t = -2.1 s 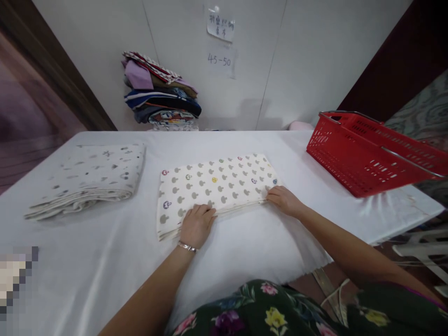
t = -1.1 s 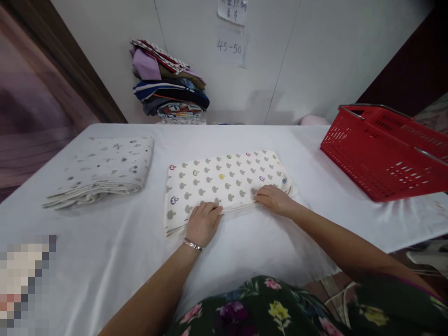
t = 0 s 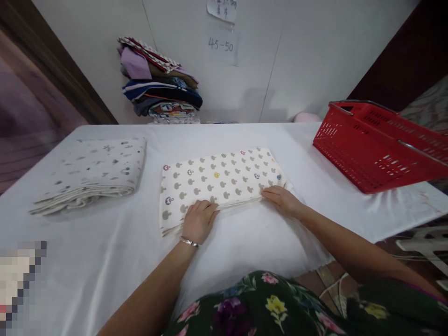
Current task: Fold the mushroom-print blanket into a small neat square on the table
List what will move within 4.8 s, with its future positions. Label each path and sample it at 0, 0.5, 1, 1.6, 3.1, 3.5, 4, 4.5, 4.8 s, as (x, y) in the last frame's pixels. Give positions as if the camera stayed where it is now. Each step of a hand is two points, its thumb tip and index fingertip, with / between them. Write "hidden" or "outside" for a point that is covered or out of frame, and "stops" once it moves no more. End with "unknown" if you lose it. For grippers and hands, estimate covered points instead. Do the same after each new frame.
left hand: (218, 210)/(218, 206) (217, 209)/(216, 204) (218, 210)/(215, 209) (218, 212)/(216, 211) (217, 213)/(217, 218) stops
right hand: (269, 199)/(259, 195) (272, 197)/(263, 193) (274, 195)/(267, 192) (276, 195)/(269, 191) (257, 185)/(259, 175) (251, 163)/(255, 155) (246, 160)/(249, 153) (219, 171)/(219, 160) (204, 177)/(206, 166)

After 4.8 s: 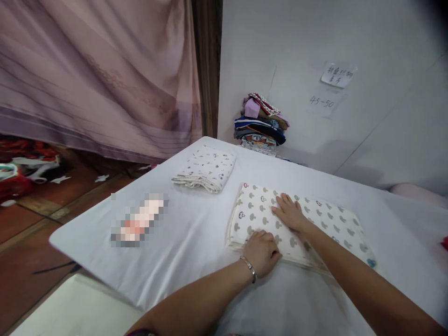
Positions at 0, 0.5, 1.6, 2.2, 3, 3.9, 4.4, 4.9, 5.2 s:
right hand: (273, 207)/(276, 197) (237, 209)/(239, 195) (361, 240)/(361, 232) (378, 267)/(385, 279) (370, 258)/(380, 265) (380, 272)/(376, 267) (382, 271)/(384, 275) (383, 269)/(378, 269) (382, 275)/(378, 275)

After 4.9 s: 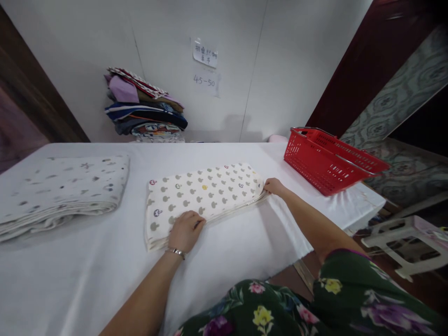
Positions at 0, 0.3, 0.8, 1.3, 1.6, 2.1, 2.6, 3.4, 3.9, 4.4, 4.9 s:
left hand: (203, 220)/(204, 224) (203, 220)/(205, 223) (203, 220)/(205, 224) (203, 221)/(205, 223) (203, 221)/(205, 223) (203, 221)/(205, 223) (203, 221)/(205, 223) (204, 221)/(206, 223) (204, 221)/(206, 223) (197, 217)/(199, 220) (166, 221)/(160, 215)

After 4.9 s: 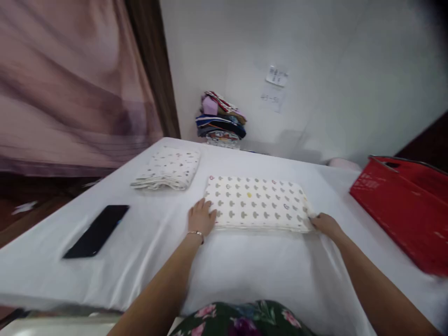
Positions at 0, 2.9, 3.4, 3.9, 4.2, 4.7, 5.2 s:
left hand: (213, 210)/(210, 203) (212, 199)/(210, 196) (215, 189)/(212, 185) (214, 184)/(212, 181) (217, 179)/(215, 180) (209, 196)/(206, 192) (206, 227)/(206, 220)

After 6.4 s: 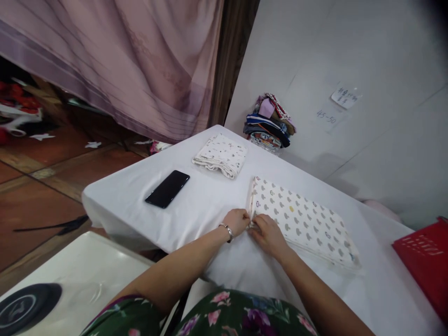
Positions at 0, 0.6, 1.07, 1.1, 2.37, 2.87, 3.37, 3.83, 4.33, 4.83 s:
left hand: (247, 221)/(249, 222) (258, 195)/(254, 200) (258, 197)/(258, 199) (258, 197)/(257, 198) unknown
right hand: (252, 228)/(252, 227) (259, 226)/(257, 225) (257, 226)/(255, 226) (257, 227)/(255, 226) (252, 228)/(249, 226) (251, 229)/(249, 225) (255, 226)/(251, 223) (252, 226)/(248, 223) (249, 228)/(245, 225) (300, 236)/(293, 230)

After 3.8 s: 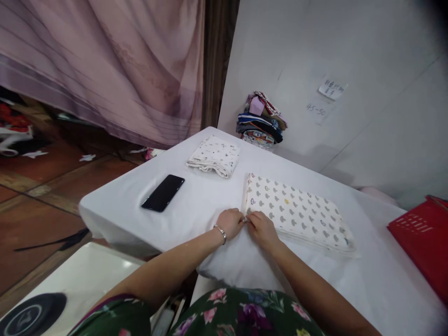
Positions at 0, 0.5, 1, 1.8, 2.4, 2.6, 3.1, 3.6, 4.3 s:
cream mushroom-print blanket: (290, 209) (290, 208) (291, 206) (284, 207) (280, 209) stops
left hand: (243, 222)/(241, 225) (243, 215)/(245, 214) (250, 217)/(247, 221) (265, 212)/(260, 200) (263, 189)/(256, 179) (259, 182)/(252, 175) unknown
right hand: (248, 221)/(245, 219) (245, 223)/(241, 221) (295, 226)/(288, 221) (329, 227)/(334, 221) (314, 203)/(317, 198) (331, 200)/(330, 199) unknown

